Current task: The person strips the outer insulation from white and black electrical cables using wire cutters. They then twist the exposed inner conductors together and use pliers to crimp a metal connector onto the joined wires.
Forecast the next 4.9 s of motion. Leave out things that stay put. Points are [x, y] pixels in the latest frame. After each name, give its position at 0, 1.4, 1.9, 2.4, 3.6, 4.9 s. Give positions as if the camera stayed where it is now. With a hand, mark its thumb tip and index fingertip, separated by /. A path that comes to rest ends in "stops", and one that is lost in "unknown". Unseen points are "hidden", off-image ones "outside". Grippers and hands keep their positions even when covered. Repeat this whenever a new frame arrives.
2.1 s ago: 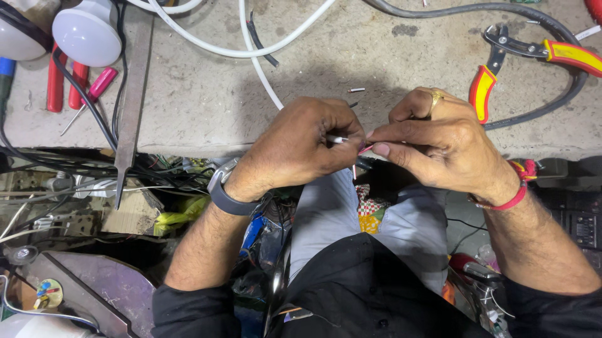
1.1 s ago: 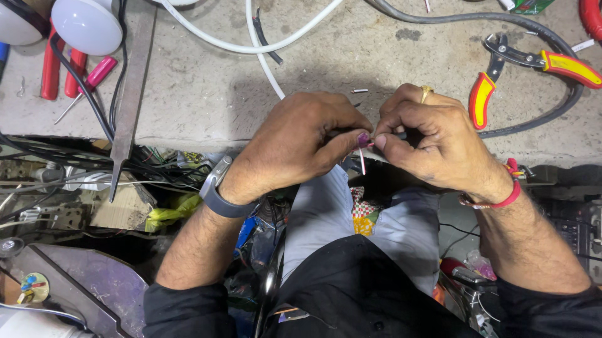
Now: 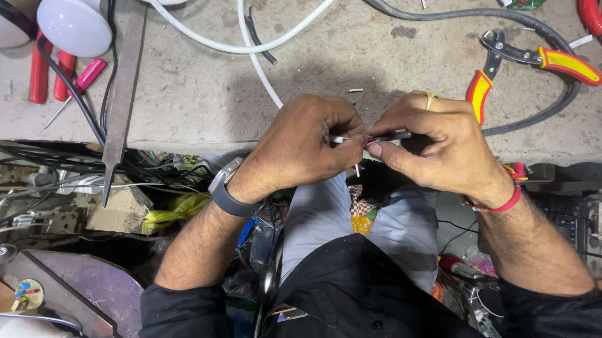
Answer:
right hand: [374, 149]/[374, 131] [377, 148]/[380, 136] [376, 162]/[366, 160] [367, 157]/[367, 162] [367, 158]/[374, 149] [373, 148]/[379, 143]

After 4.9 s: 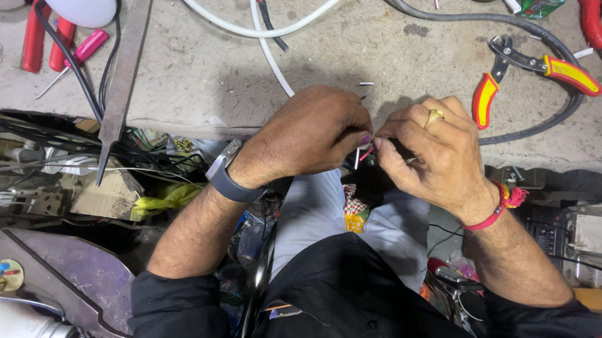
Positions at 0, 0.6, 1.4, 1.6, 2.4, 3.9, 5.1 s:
right hand: [379, 142]/[386, 137] [381, 146]/[389, 140] [384, 146]/[392, 139] [392, 151]/[398, 134] [396, 155]/[396, 134] [396, 148]/[397, 139] [395, 147]/[397, 138]

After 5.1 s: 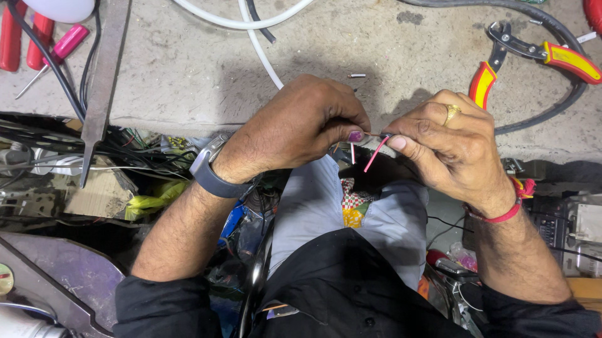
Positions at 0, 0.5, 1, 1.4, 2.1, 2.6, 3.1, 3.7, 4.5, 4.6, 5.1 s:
black electrical cable: [578, 85] [575, 85] [585, 81] [585, 86] [572, 82] [556, 81] [559, 82] [575, 87] [572, 82] [569, 79] [548, 76]
left hand: [359, 137]/[364, 127] [360, 136]/[365, 126] [359, 135]/[366, 117] [363, 135]/[373, 108] [352, 149]/[357, 97] [352, 137]/[352, 127] [360, 135]/[371, 103] [364, 136]/[360, 127] [365, 137]/[355, 133] [365, 134]/[352, 135] [355, 142]/[355, 125]
right hand: [388, 141]/[390, 131] [388, 141]/[389, 130] [388, 138]/[390, 128] [387, 140]/[389, 129] [387, 140]/[386, 127] [385, 138]/[385, 126] [384, 137]/[385, 125] [382, 137]/[385, 125] [377, 137]/[381, 123] [377, 136]/[378, 125] [375, 134]/[377, 132]

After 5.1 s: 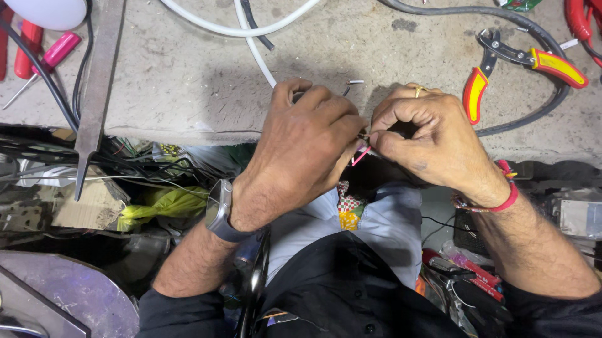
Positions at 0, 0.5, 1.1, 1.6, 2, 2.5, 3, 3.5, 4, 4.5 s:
black electrical cable: [563, 89] [542, 94] [539, 84] [536, 78] [546, 84] [547, 84] [548, 100] stops
red and yellow wire cutters: [508, 62] [508, 62] [508, 62] [508, 62] [508, 62] [508, 62] [508, 62] [508, 62] [488, 59] [453, 53]
left hand: [358, 148]/[357, 131] [364, 142]/[358, 134] [354, 141]/[356, 124] [358, 145]/[355, 128] [357, 144]/[355, 128] [353, 140]/[355, 124] [333, 116]/[343, 89] [327, 114]/[337, 91] [334, 119]/[346, 96] [350, 131]/[355, 115]
right hand: [376, 140]/[378, 138] [377, 137]/[378, 136] [376, 133]/[378, 131] [383, 152]/[385, 120] [388, 141]/[386, 123] [386, 145]/[385, 122] [428, 139]/[448, 100] [554, 85]/[557, 79] [453, 83]/[511, 55] [436, 69]/[467, 51]

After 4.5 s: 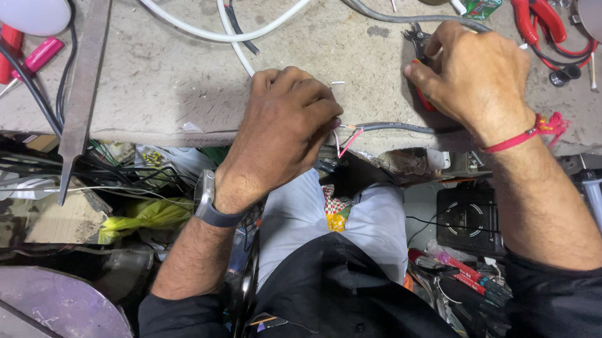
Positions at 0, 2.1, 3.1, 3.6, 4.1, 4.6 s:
white electrical cable: [244, 61] [274, 66] stops
small green solder wire box: [483, 7] [483, 7] [462, 13] [417, 30] outside outside
left hand: [335, 127]/[339, 113] [261, 96]/[253, 88] [406, 83]/outside [392, 25]/outside [388, 55]/[375, 41] outside
right hand: [410, 71]/[436, 54] outside [469, 9]/[462, 4] [424, 42]/[425, 29] [408, 36]/[419, 39] outside

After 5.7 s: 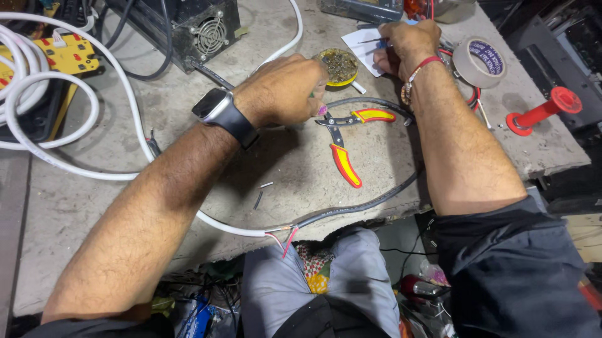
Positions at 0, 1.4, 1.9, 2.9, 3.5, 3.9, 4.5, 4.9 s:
white electrical cable: [209, 221] [209, 221] [209, 221] [209, 221] [179, 221] [178, 221] stops
small green solder wire box: hidden hidden hidden [234, 158] [213, 289] [211, 287] [205, 287] [203, 288]
red-handled soldering iron: [404, 33] [364, 7] [365, 7] [415, 97] [321, 159] [283, 163] [268, 168] [270, 164]
left hand: [316, 104]/[314, 94] [306, 105]/[304, 103] [312, 109]/[306, 101] [256, 171]/[235, 165] [248, 257]/[240, 249] [249, 259]/[240, 248] [242, 262]/[239, 253] [240, 263]/[238, 253]
right hand: [367, 16]/[375, 26] [319, 5]/outside [319, 2]/[332, 4] [422, 97]/[423, 101] [327, 160]/[313, 152] [299, 164]/[281, 148] [284, 173]/[270, 154] [285, 168]/[271, 151]

